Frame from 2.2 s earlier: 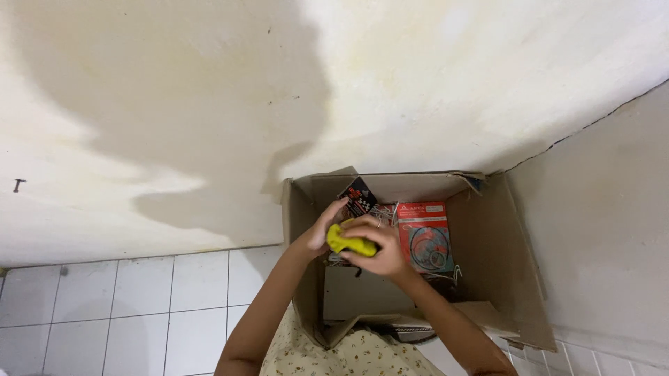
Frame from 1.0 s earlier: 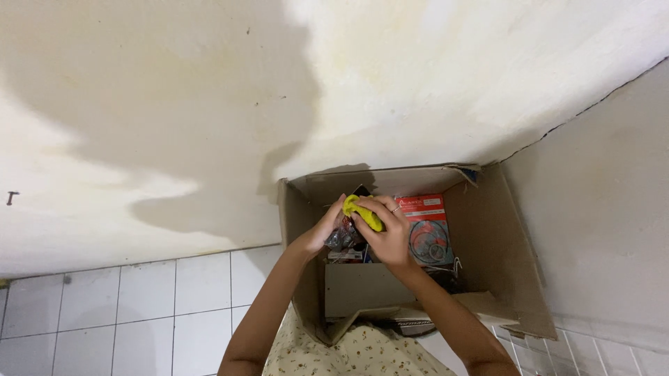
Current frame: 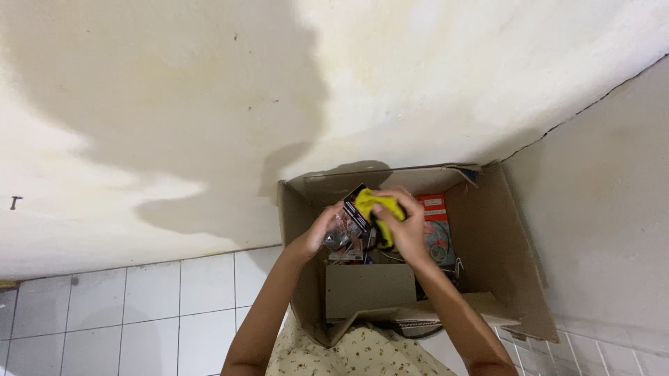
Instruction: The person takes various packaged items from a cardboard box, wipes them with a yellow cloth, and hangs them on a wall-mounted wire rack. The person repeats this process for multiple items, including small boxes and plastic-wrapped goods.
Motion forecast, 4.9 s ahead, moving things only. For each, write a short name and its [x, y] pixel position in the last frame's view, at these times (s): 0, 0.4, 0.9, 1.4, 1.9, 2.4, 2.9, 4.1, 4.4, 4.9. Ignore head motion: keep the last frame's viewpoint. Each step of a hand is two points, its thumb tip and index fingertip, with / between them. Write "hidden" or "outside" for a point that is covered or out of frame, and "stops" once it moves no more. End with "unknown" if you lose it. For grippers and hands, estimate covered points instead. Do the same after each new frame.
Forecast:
yellow cloth with black trim: [380, 212] [362, 219] [399, 212] [377, 213] [365, 216] [393, 235] [402, 267] stops
small black-and-red blister pack: [348, 218] [342, 210] [341, 214] [340, 217] [342, 212] [334, 208] [383, 267] outside outside outside
left hand: [338, 203]/[344, 206] [326, 193]/[345, 199] [323, 191]/[346, 208] [328, 189]/[351, 201] [339, 195]/[346, 191] [322, 183]/[337, 193] [379, 256]/[406, 264] outside outside outside
right hand: [373, 204]/[374, 195] [350, 226]/[350, 216] [398, 197]/[398, 192] [366, 213]/[365, 205] [355, 223]/[352, 216] [393, 230]/[385, 228] [426, 289]/[409, 281] outside outside outside

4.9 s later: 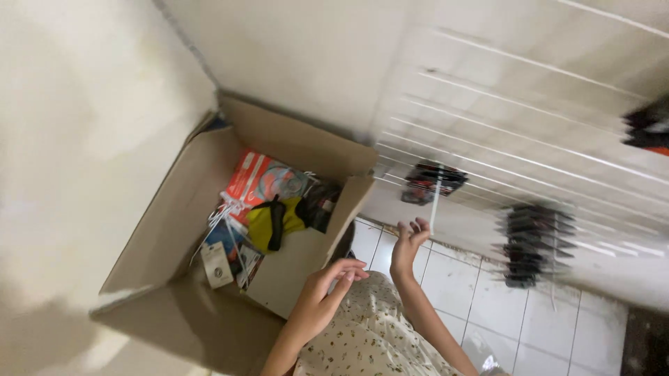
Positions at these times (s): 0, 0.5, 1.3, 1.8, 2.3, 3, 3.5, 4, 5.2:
yellow cloth with black trim: [276, 221] [276, 221] [262, 231] [252, 208] [274, 183] [270, 229] [277, 256] [281, 251] [207, 269]
blue card of black round parts with grey back: [289, 272] [289, 272] [289, 272] [289, 272] [247, 254] [163, 288] stops
orange-and-white packet with metal ring: hidden hidden hidden hidden [231, 318] [231, 318] [231, 318] [232, 315] [22, 371]
left hand: [353, 276]/[364, 269] [210, 294]/[225, 281] [137, 315]/[150, 301] [144, 312]/[156, 298] [146, 310]/[158, 297] [149, 309]/[161, 297] [148, 312]/[159, 300] [148, 314]/[158, 301] [153, 309]/[149, 298]
right hand: [400, 224]/[414, 217] [318, 238]/[323, 259] [266, 221]/[262, 220] [232, 223]/[235, 215] [271, 219]/[267, 207] [267, 261]/[269, 253] [274, 293]/[269, 282] [275, 293]/[277, 280] [183, 268]/[185, 256]

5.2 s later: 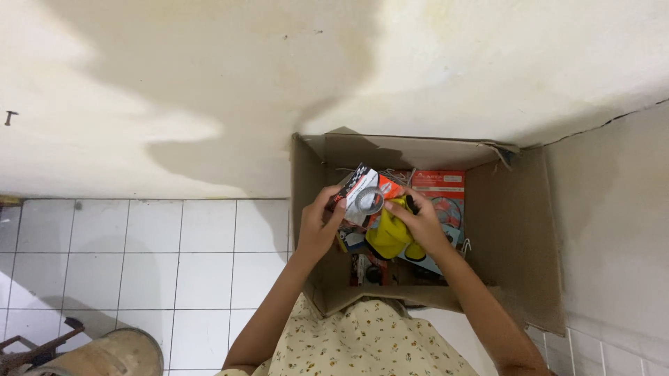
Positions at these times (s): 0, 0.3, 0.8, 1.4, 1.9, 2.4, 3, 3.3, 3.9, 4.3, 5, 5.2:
yellow cloth with black trim: [391, 232] [406, 217] [390, 215] [366, 238] [352, 236] [377, 238] [357, 231] [361, 232] [396, 210] [411, 207] [424, 256] [436, 246]
orange-and-white packet with metal ring: [366, 197] [365, 201] [365, 204] [363, 212] [346, 213] [345, 216] [344, 226] [347, 229] [346, 216] [344, 216] [381, 269] [379, 266]
left hand: [342, 201]/[347, 190] [335, 198]/[340, 192] [349, 201]/[351, 199] [356, 193]/[375, 185] [332, 190]/[352, 172] [325, 186]/[357, 174] [339, 183]/[348, 183] [349, 177]/[347, 175] [340, 190]/[354, 178] [362, 228]/[356, 186] [376, 282]/[403, 255] [376, 282]/[399, 252]
right hand: [381, 207]/[389, 201] [408, 188]/[415, 178] [382, 224]/[382, 215] [367, 226]/[363, 219] [358, 244]/[349, 211] [387, 224]/[384, 209] [358, 238]/[362, 226] [360, 232]/[372, 227] [416, 188]/[419, 184] [446, 188]/[452, 185] [449, 194]/[447, 188] [460, 201]/[458, 195]

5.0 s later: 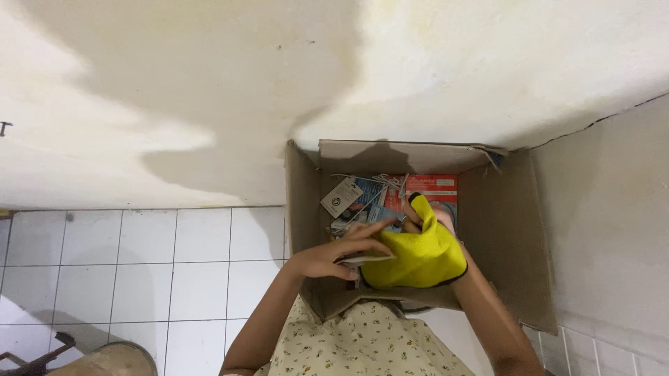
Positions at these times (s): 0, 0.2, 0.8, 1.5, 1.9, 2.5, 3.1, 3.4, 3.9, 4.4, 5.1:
yellow cloth with black trim: [416, 254] [427, 244] [400, 186] [372, 209] [374, 214] [388, 208] [398, 208] [362, 226] [363, 233] [363, 236] [359, 237]
orange-and-white packet with metal ring: [364, 257] [364, 256] [345, 224] [346, 222] [345, 236] [348, 230] [331, 223] [342, 233] [340, 239] [344, 245] [338, 231]
left hand: [367, 278]/[393, 252] [368, 279]/[390, 250] [350, 240]/[368, 203] [360, 241]/[360, 191] [359, 247]/[370, 211] [356, 242]/[369, 201] [312, 208]/[341, 181] [328, 194]/[354, 191] [345, 195]/[356, 201] [351, 197]/[355, 212] [321, 195]/[348, 194]
right hand: [437, 192]/[436, 187] [448, 198]/[447, 192] [424, 191]/[434, 178] [387, 213]/[375, 210] [373, 217]/[376, 197] [387, 211]/[394, 189] [395, 204]/[401, 184] [361, 231]/[361, 208] [357, 238]/[359, 219] [357, 238]/[357, 223] [354, 238]/[357, 229]

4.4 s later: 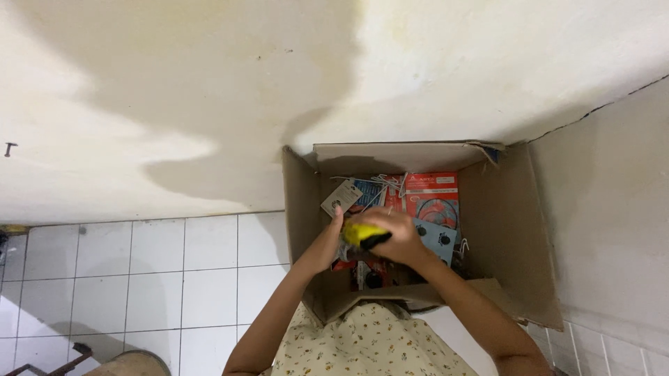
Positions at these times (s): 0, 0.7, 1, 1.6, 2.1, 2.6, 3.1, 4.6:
yellow cloth with black trim: [365, 234] [361, 235] [354, 245] [373, 244] [362, 245] [387, 209] [393, 199] [379, 207]
orange-and-white packet with metal ring: [345, 243] [338, 229] [338, 223] [346, 209] [340, 212] [349, 210] [358, 191] [347, 198]
left hand: [348, 194]/[355, 210] [319, 194]/[347, 192] [313, 195]/[349, 185] [341, 219]/[348, 179] [327, 212]/[344, 179] [318, 192]/[332, 189] [337, 189]/[338, 169] [329, 194]/[333, 171]
right hand: [358, 236]/[358, 221] [355, 236]/[358, 227] [348, 245]/[348, 235] [360, 237]/[363, 215] [354, 243]/[360, 225] [379, 201]/[390, 182] [387, 193]/[391, 175] [376, 217]/[376, 197]

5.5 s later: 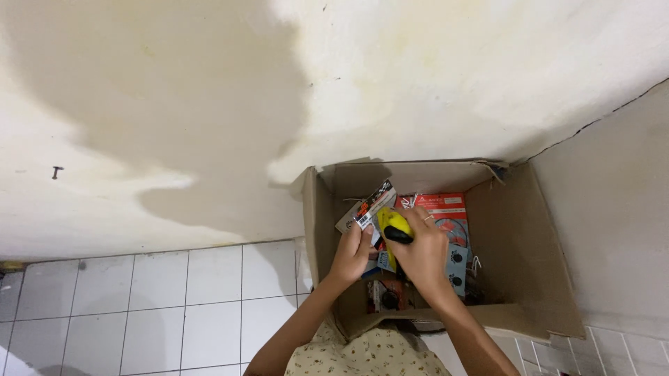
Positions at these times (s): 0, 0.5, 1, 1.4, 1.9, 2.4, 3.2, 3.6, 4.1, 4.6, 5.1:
yellow cloth with black trim: [394, 229] [397, 250] [356, 268] [352, 269] [364, 241] [353, 255] [376, 235] [376, 234] [364, 243] [358, 233] [368, 227]
orange-and-white packet with metal ring: [375, 210] [370, 217] [340, 223] [347, 225] [342, 237] [356, 224] [342, 235] [348, 240] [334, 227] [340, 238] [350, 238]
left hand: [369, 227]/[378, 227] [350, 218]/[357, 211] [315, 217]/[342, 190] [304, 218]/[352, 192] [318, 225]/[330, 217] [321, 218]/[349, 209] [309, 216]/[331, 208] [320, 220]/[331, 219] [296, 211]/[332, 200] [319, 213]/[335, 214] [339, 207]/[333, 212]
right hand: [388, 233]/[396, 216] [387, 235]/[394, 216] [353, 252]/[355, 234] [347, 261]/[351, 233] [352, 227]/[358, 208] [342, 243]/[347, 226] [365, 226]/[375, 210] [365, 224]/[376, 209] [352, 237]/[363, 218] [350, 233]/[358, 210] [363, 231]/[371, 210]

